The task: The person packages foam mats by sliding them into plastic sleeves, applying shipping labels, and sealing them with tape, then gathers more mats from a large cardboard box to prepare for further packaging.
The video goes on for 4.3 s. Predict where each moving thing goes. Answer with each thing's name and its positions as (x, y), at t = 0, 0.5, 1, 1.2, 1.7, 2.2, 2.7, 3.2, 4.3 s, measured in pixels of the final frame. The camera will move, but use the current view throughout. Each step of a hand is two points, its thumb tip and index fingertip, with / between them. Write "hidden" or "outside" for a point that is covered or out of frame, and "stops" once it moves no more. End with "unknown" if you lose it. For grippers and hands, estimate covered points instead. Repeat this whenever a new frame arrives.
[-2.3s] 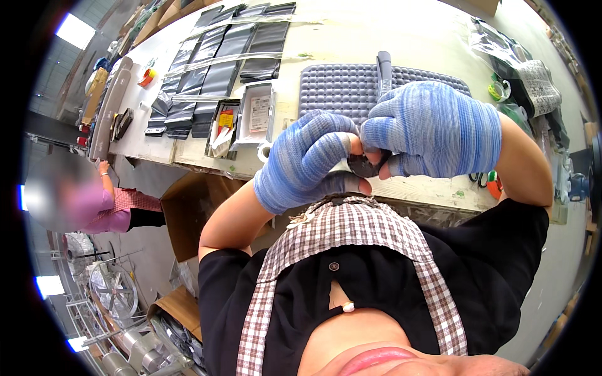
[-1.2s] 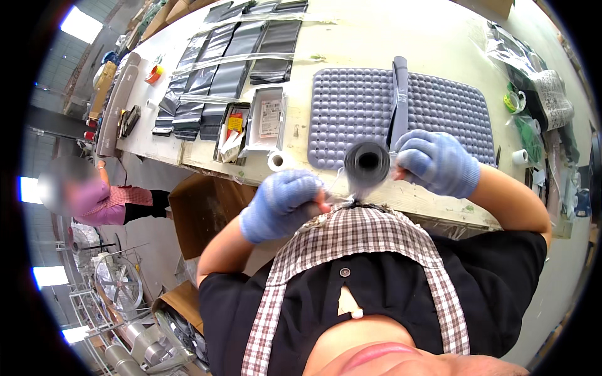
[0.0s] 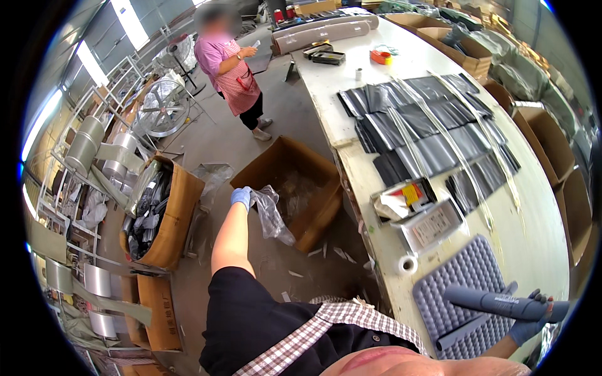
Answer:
rolled gray-purple foam mat: (503, 305) (494, 288) (480, 273) (460, 266) (432, 286) (439, 263) (451, 270) hidden (488, 313)
gray-purple foam mat with black backing: (470, 327) (470, 327) (470, 327) (470, 327) (480, 314) (462, 371) (454, 373) (489, 372) (483, 368)
purple bubble-textured bath mat: (466, 291) (466, 291) (466, 291) (466, 291) (466, 291) (466, 291) (462, 315) (525, 346) hidden
clear plastic sleeve: (270, 214) (291, 158) (301, 185) (301, 185) hidden hidden hidden hidden hidden
strip of clear stretch film: hidden hidden hidden hidden hidden (468, 372) outside outside (493, 367)
left hand: (253, 186)/(255, 190) (285, 158)/(282, 155) (400, 222)/(413, 202) (435, 293)/(449, 267) (429, 302)/(432, 277) (441, 278)/(436, 252) (455, 278)/(451, 271) unknown
right hand: (551, 306)/(550, 297) (541, 266)/(541, 259) (523, 245)/(519, 240) (494, 253)/(487, 244) (466, 310)/(489, 303) outside/(463, 369) outside/(459, 373) outside/(490, 367) (485, 369)/(487, 364)

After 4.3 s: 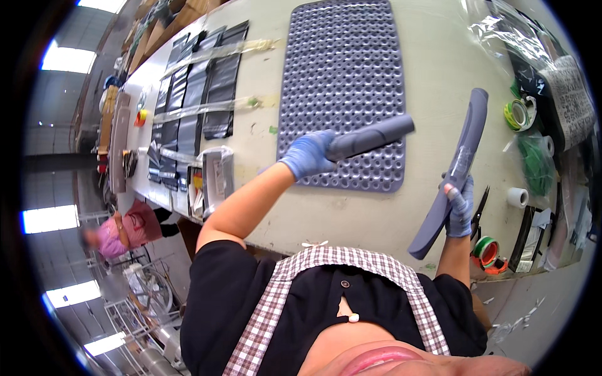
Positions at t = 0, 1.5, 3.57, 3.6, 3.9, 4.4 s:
rolled gray-purple foam mat: (357, 143) (328, 160) stops
gray-purple foam mat with black backing: (458, 172) (192, 286) (189, 279) (187, 278) (192, 275) (220, 266)
strip of clear stretch film: (460, 167) (196, 273) (192, 276) (191, 277) (169, 291) (156, 282)
left hand: (335, 165)/(331, 142) (211, 300)/(218, 276) (190, 279)/(192, 278) (188, 279)/(191, 278) (163, 294)/(167, 289) (143, 283)/(144, 279)
right hand: (447, 185)/(452, 168) (203, 272)/(198, 252) (195, 287)/(194, 269) (199, 291)/(196, 272) (205, 289)/(202, 270) (217, 267)/(219, 249)

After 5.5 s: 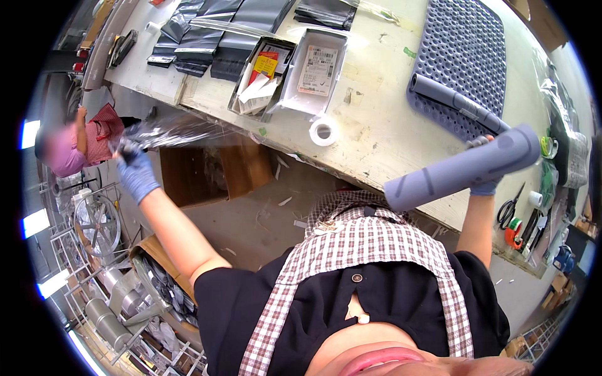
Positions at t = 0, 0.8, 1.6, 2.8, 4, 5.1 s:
rolled gray-purple foam mat: (459, 103) (459, 103) (454, 74) (442, 84) (427, 143) (440, 153)
gray-purple foam mat with black backing: (466, 169) (456, 169) (488, 160) (478, 81) (454, 110) (453, 107)
left hand: (116, 154)/(119, 149) (155, 171)/(145, 177) (441, 93)/(432, 79) (467, 116)/(447, 98) (427, 180)/(436, 167) (416, 153)/(422, 133)
right hand: (506, 149)/(492, 136) (490, 173)/(478, 170) (506, 181)/(512, 167) (484, 125)/(477, 108) (458, 174)/(457, 153) (449, 166)/(454, 151)

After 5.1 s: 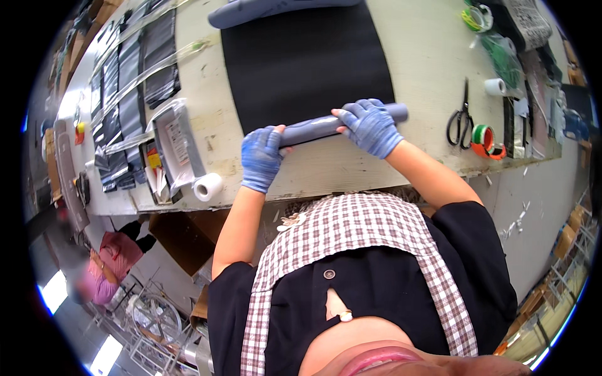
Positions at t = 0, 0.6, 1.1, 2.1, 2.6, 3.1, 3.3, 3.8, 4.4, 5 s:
gray-purple foam mat with black backing: (306, 70) (302, 59) (296, 40) (323, 137) (315, 114) (319, 162) (324, 168) stops
purple bubble-textured bath mat: outside outside outside outside outside outside (287, 20) (298, 33) (301, 79) (300, 85)
left hand: (293, 146)/(283, 126) (303, 121)/(297, 101) (308, 76)/(297, 63) (319, 174)/(320, 143) (302, 138)/(296, 111) (288, 131)/(267, 110) (259, 93)/(237, 87) (258, 84)/(246, 88) (254, 141)/(250, 134) (244, 146)/(248, 134)
right hand: (342, 131)/(338, 112) (322, 93)/(327, 84) (315, 48)/(322, 42) (339, 170)/(333, 139) (345, 131)/(333, 103) (355, 146)/(353, 115) (382, 80)/(398, 61) (385, 66)/(391, 61) (392, 117)/(396, 112) (406, 112)/(401, 110)

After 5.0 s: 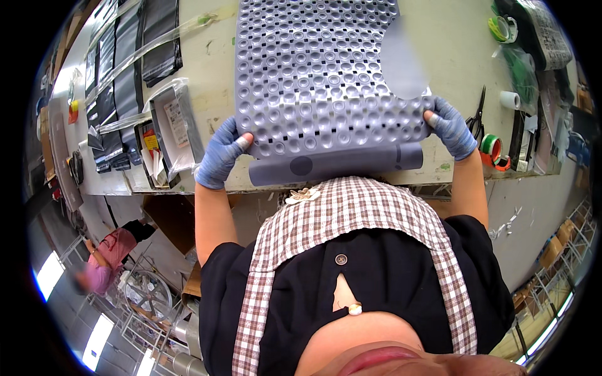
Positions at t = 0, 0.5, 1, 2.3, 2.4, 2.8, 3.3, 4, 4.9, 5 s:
gray-purple foam mat with black backing: (337, 164) (337, 164) (337, 164) (333, 140) (335, 131) (328, 86) hidden hidden hidden hidden
purple bubble-textured bath mat: (325, 80) (326, 80) (330, 87) (320, 60) (317, 51) (308, 14) outside outside (329, 101) (334, 126)
left hand: (250, 134)/(254, 120) (262, 140)/(255, 135) (261, 145)/(250, 140) (335, 158)/(336, 125) (332, 149)/(337, 110) (328, 101)/(329, 60) (323, 41)/(315, 4) outside (319, 105)/(332, 85) (321, 131)/(332, 115)
right hand: (422, 113)/(416, 110) (403, 129)/(412, 118) (403, 138)/(412, 122) (363, 123)/(369, 108) (356, 135)/(362, 112) (343, 101)/(354, 67) (334, 19)/outside outside (363, 124)/(363, 80) (363, 150)/(363, 107)

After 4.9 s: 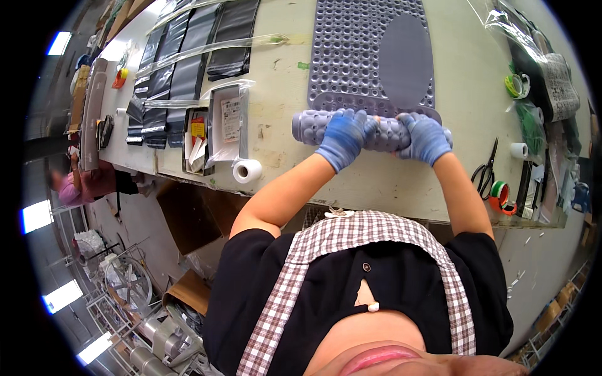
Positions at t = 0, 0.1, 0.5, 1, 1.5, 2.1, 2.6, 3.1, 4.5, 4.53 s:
purple bubble-textured bath mat: (371, 52) (371, 52) (371, 52) (385, 101) (388, 103) (382, 82) (390, 52) (398, 22) (382, 54) (384, 53)
purple bubble-textured bath mat: (374, 129) (375, 150) (374, 172) (374, 172) (374, 172) (373, 149) (388, 104) hidden hidden hidden
left hand: (362, 136)/(376, 120) (359, 158)/(372, 145) (316, 102)/(301, 92) (313, 142)/(308, 136) (308, 151)/(297, 144) (366, 165)/(377, 140) (383, 111)/(384, 91) (378, 71)/(377, 41) (370, 76)/(376, 46) (370, 76)/(377, 47)
right hand: (395, 158)/(400, 122) (391, 181)/(397, 145) (421, 122)/(438, 108) (431, 153)/(436, 148) (434, 167)/(441, 161) (412, 141)/(417, 137) (395, 103)/(408, 83) (390, 51)/(403, 35) (407, 80)/(403, 46) (408, 79)/(403, 45)

